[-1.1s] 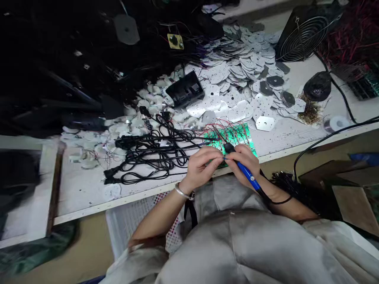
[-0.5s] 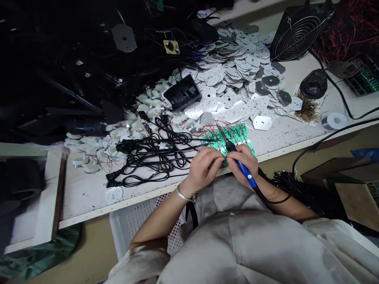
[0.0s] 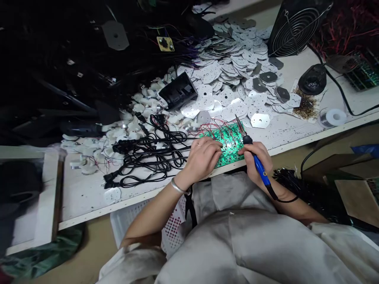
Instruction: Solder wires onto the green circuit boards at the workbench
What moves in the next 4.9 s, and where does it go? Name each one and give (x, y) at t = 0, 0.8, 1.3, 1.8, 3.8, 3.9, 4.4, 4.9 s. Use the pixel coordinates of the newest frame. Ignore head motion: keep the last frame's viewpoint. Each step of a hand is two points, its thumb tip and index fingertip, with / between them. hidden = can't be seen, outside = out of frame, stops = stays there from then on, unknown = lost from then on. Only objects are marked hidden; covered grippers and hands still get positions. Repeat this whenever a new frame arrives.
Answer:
blue soldering iron: (257, 161) (257, 168) (254, 166) (251, 165) (253, 168) (251, 168) (248, 166) (251, 169)
black power cord: (160, 152) (160, 153) (157, 155) (157, 155) (159, 157) (159, 157) (152, 152) (154, 156)
left hand: (219, 152)/(219, 153) (223, 161)/(222, 157) stops

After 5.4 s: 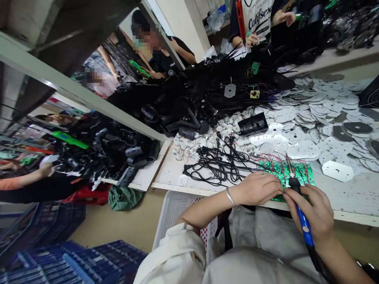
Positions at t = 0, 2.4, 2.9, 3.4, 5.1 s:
blue soldering iron: (303, 217) (321, 242) (330, 240) (340, 239) hidden
left hand: (282, 195)/(278, 190) (277, 180)/(276, 182) stops
right hand: (286, 193)/(286, 191) (302, 217)/(299, 212) unknown

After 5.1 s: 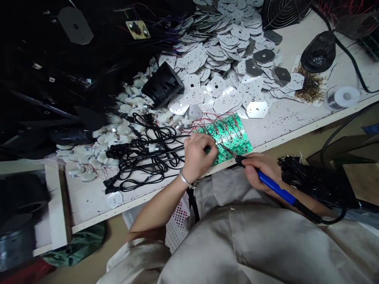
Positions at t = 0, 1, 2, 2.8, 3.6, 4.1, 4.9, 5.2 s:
blue soldering iron: hidden (265, 180) (261, 157) (260, 160) (256, 160) (263, 157) (258, 174) (254, 172)
black power cord: hidden hidden hidden hidden outside (52, 64) (148, 146) (147, 146)
left hand: (213, 145)/(214, 150) (213, 145)/(214, 150) (213, 145)/(214, 150) (212, 149)/(213, 152) outside unknown

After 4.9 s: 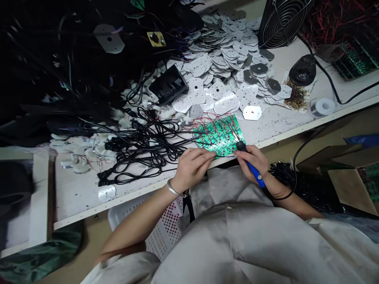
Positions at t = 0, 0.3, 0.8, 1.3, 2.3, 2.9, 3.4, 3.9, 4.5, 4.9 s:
blue soldering iron: (252, 167) (248, 166) (245, 179) (244, 172) (266, 190) (263, 189) (260, 189) (263, 186) (264, 178) (263, 175)
black power cord: (153, 136) (152, 135) (154, 137) (155, 137) (157, 136) (158, 137) stops
left hand: (212, 159)/(216, 155) (215, 161)/(218, 157) (223, 170)/(226, 169) (221, 164)/(222, 164) (219, 157)/(219, 160) (219, 156)/(218, 160) (219, 156)/(218, 160) (218, 156)/(218, 160) stops
right hand: (240, 156)/(236, 153) (236, 157)/(233, 155) (231, 167)/(229, 169) (228, 165)/(227, 161) (249, 180)/(248, 172) unknown

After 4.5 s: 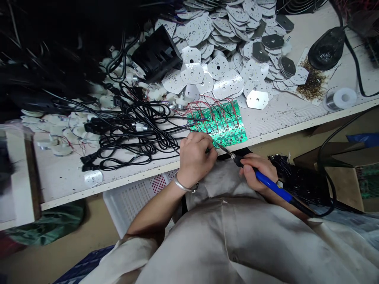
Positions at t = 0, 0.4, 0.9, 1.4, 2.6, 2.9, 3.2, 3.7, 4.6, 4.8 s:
blue soldering iron: (262, 177) (261, 175) (270, 169) (255, 151) (249, 151) (248, 152) (248, 152) (248, 151) (259, 155) (276, 178)
black power cord: (145, 121) (146, 120) (146, 121) (145, 126) (126, 122) (111, 121) (111, 121) hidden hidden hidden
black power cord: hidden hidden hidden hidden hidden hidden outside (121, 107) (139, 109) (140, 110)
left hand: (211, 148)/(212, 152) (210, 147)/(212, 151) (210, 147)/(211, 151) (211, 147)/(211, 151) (185, 157)/(185, 158) (99, 34)/(94, 25) outside (217, 127)/(221, 125) (220, 143)/(221, 146) (220, 143)/(220, 147)
right hand: (245, 165)/(240, 162) (243, 165)/(239, 162) (254, 157)/(253, 150) (245, 137)/(244, 133) (240, 139)/(240, 138) (241, 137)/(240, 136) (242, 137)/(240, 136) (242, 137)/(240, 135) (247, 145)/(248, 138) (260, 166)/(256, 158)

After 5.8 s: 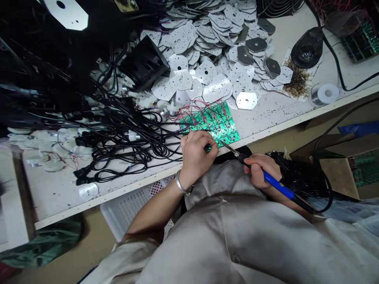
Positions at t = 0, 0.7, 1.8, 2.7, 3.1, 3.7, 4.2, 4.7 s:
blue soldering iron: (268, 177) (268, 175) (272, 172) (276, 163) (280, 156) (274, 145) (273, 147) (272, 147)
right hand: (252, 165)/(245, 163) (254, 164)/(246, 162) (258, 163)/(250, 159) (258, 154)/(249, 155) (263, 148)/(253, 149) (266, 135)/(257, 130) (263, 137)/(256, 132) (262, 137)/(256, 132)

